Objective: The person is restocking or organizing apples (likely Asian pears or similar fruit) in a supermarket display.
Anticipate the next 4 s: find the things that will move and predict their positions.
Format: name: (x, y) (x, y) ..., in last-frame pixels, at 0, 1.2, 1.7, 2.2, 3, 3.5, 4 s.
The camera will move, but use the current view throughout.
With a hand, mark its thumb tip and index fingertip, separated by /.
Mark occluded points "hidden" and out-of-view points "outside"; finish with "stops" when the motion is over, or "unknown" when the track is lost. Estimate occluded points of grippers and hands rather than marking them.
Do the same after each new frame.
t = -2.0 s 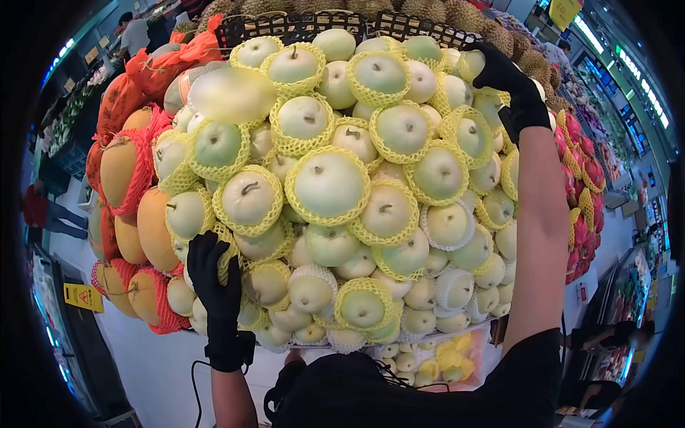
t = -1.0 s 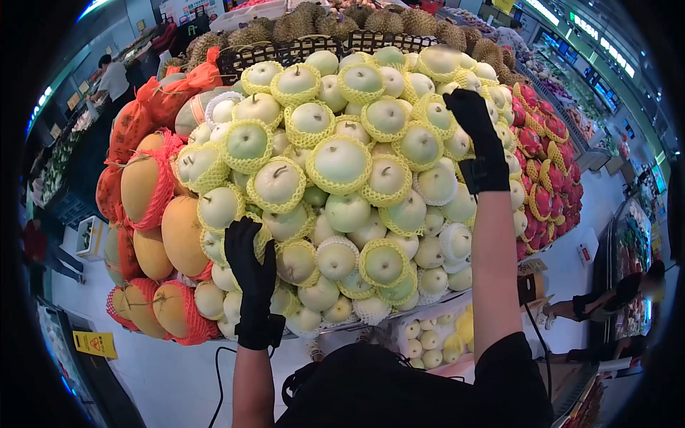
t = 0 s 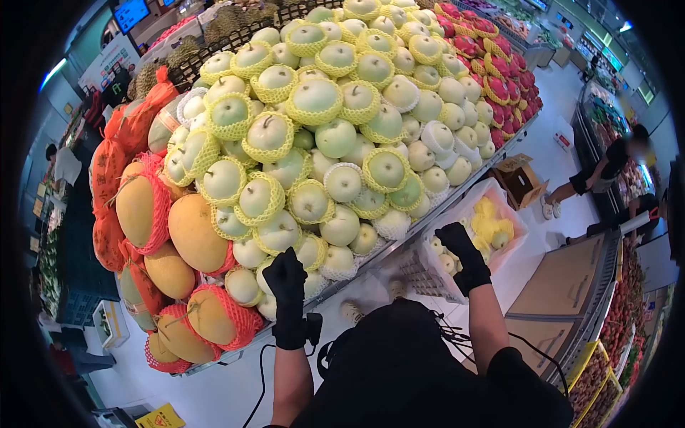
yellow foam net sleeve: (479, 247) (479, 247) (477, 243) (488, 215) (452, 224) (438, 225) (418, 228)
left hand: (289, 251)/(295, 267) (445, 232)/(444, 232) (453, 238)/(451, 237) (460, 235)/(457, 230) (441, 230)/(440, 222) (430, 237)/(425, 219) (402, 243)/(401, 227)
right hand: (436, 230)/(440, 240) (482, 250)/(480, 245) (483, 245)/(482, 242) (495, 223)/(496, 218) (473, 225)/(467, 217) (457, 233)/(449, 215) (441, 227)/(432, 215)

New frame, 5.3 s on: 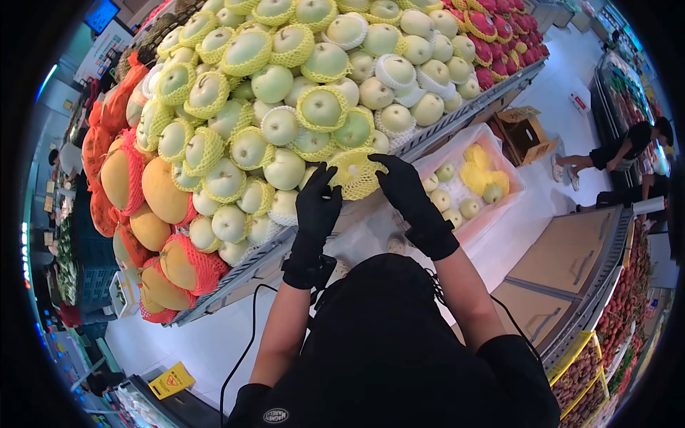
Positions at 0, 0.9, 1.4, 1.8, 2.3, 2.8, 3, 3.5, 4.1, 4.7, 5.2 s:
yellow foam net sleeve: (354, 173) (377, 173) (383, 186) (382, 192) (372, 183) (303, 158) (270, 160) (219, 161) (202, 140) (179, 134) (188, 124)
pale green round melon: (445, 171) (445, 171) (445, 171) (443, 169) (458, 162) (442, 125) (404, 113) (272, 145) (225, 153) (226, 140) (235, 138)
left hand: (339, 189)/(335, 169) (362, 187)/(363, 173) (372, 197)/(371, 183) (371, 201)/(368, 188) (358, 195)/(356, 181) (297, 180)/(289, 171) (270, 182)/(271, 172) (225, 191)/(228, 180) (200, 162)/(223, 142) (243, 154)/(196, 140) (251, 158)/(212, 131)
right hand: (378, 174)/(374, 158) (448, 200)/(448, 199) (453, 177)/(454, 163) (443, 177)/(448, 160) (450, 172)/(466, 153) (427, 140)/(448, 108) (393, 133)/(414, 92) (268, 171)/(275, 115) (226, 175)/(217, 127) (234, 170)/(226, 109) (238, 170)/(235, 106)

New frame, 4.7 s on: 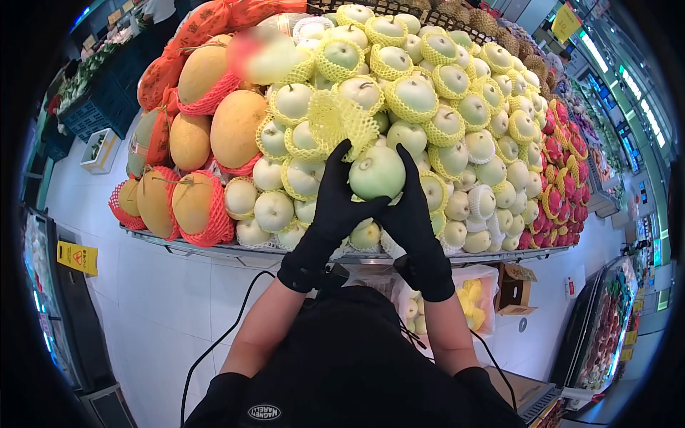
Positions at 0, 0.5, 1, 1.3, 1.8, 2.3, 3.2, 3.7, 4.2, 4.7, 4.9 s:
yellow foam net sleeve: (341, 123) (365, 130) (370, 134) (363, 134) (371, 152) (350, 150) (364, 142) (376, 142) (372, 138) (363, 144) (365, 142)
pale green round melon: (377, 173) (390, 183) (393, 185) (395, 184) (379, 183) (361, 177) (383, 181) (393, 185) (386, 185) (369, 182) (365, 181)
left hand: (387, 202)/(347, 142) (403, 220)/(371, 154) (407, 217)/(377, 160) (398, 208)/(370, 164) (364, 195)/(378, 179) (338, 173)/(361, 162) (366, 180)/(375, 156) (372, 177)/(376, 160) (367, 184)/(379, 159) (381, 209)/(368, 170) (376, 205)/(358, 168)
right hand: (362, 202)/(398, 150) (369, 207)/(410, 159) (377, 205)/(411, 159) (379, 210)/(412, 158) (365, 212)/(393, 156) (354, 207)/(384, 152) (375, 215)/(403, 157) (378, 210)/(410, 155) (368, 212)/(403, 157) (360, 211)/(391, 156) (356, 211)/(386, 155)

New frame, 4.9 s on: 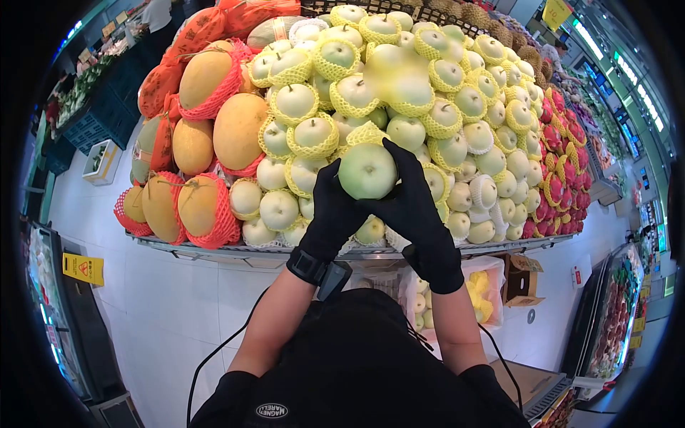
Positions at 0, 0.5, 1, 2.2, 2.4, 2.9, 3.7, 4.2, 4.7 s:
yellow foam net sleeve: (365, 136) (375, 139) (370, 131) (337, 110) (335, 110) (348, 131) (356, 147) (369, 136) (357, 145)
pale green round melon: (367, 172) (384, 169) (370, 158) (383, 159) (381, 158) (411, 150) (380, 153) (378, 149) (370, 148)
left hand: (378, 196)/(359, 161) (385, 181)/(378, 158) (399, 180)/(372, 147) (394, 186)/(345, 128) (391, 186)/(341, 130) (339, 151)/(337, 146) (360, 179)/(352, 136) (359, 181)/(365, 137) (366, 160)/(351, 132)
right hand: (359, 202)/(386, 147) (375, 190)/(398, 143) (392, 167)/(395, 136) (370, 190)/(398, 132) (366, 191)/(395, 130) (398, 173)/(421, 126) (360, 180)/(390, 130) (362, 176)/(397, 122) (360, 175)/(387, 120)

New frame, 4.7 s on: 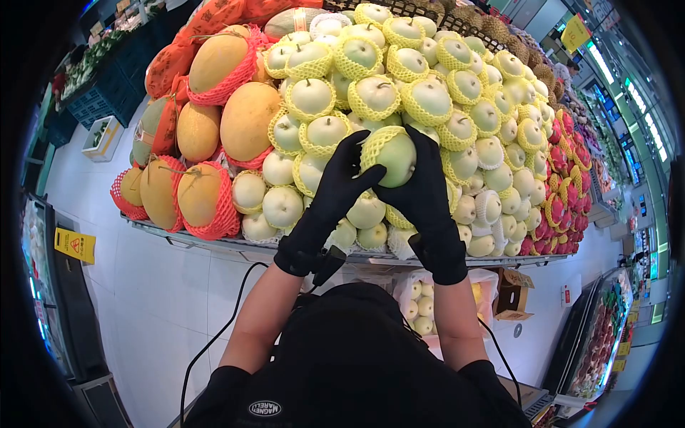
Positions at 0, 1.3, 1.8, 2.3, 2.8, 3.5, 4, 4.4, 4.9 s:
yellow foam net sleeve: (377, 152) (358, 167) (348, 181) (364, 171) (389, 162) (387, 156) (382, 150) (380, 150) (394, 137)
pale green round melon: (390, 156) (358, 168) (347, 182) (363, 182) (389, 162) (387, 154) (382, 148) (380, 148) (393, 146)
left hand: (385, 169)/(371, 137) (345, 186)/(342, 152) (339, 203)/(332, 157) (352, 219)/(332, 154) (374, 175)/(372, 136) (377, 145)/(378, 127) (366, 160)/(373, 132) (367, 164)/(373, 138) (361, 156)/(364, 146)
right hand: (376, 183)/(411, 129) (392, 171)/(398, 162) (377, 191)/(395, 170) (354, 207)/(385, 168) (387, 188)/(401, 151) (397, 187)/(398, 151) (396, 181)/(407, 154) (390, 180)/(405, 149) (392, 158)/(416, 129)

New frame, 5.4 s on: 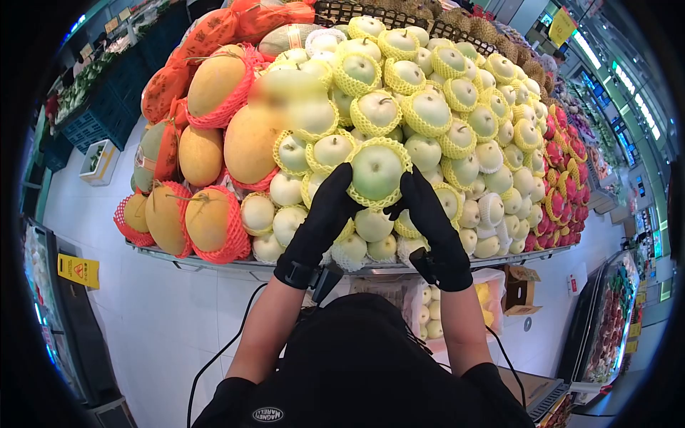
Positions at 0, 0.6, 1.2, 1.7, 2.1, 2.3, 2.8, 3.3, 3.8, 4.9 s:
yellow foam net sleeve: (378, 173) (346, 212) (387, 184) (447, 179) (501, 135) (503, 114) (412, 35) (312, 24) (284, 32) (281, 40)
pale green round melon: (378, 172) (351, 209) (394, 184) (454, 179) (507, 136) (508, 114) (418, 34) (316, 22) (287, 28) (282, 37)
left hand: (344, 170)/(362, 165) (332, 189)/(351, 190) (380, 181)/(396, 170) (419, 155)/(442, 164) (424, 160)/(429, 161) (402, 156)/(400, 153) (335, 154)/(328, 127) (336, 169)/(331, 136) (333, 173)/(329, 139) (326, 163)/(323, 136)
right hand: (396, 175)/(392, 165) (348, 248)/(337, 173) (385, 223)/(392, 157) (450, 206)/(455, 148) (492, 160)/(497, 117) (491, 138)/(500, 96) (417, 64)/(419, 22) (332, 42)/(317, 11) (299, 46)/(294, 23) (360, 62)/(372, 69)

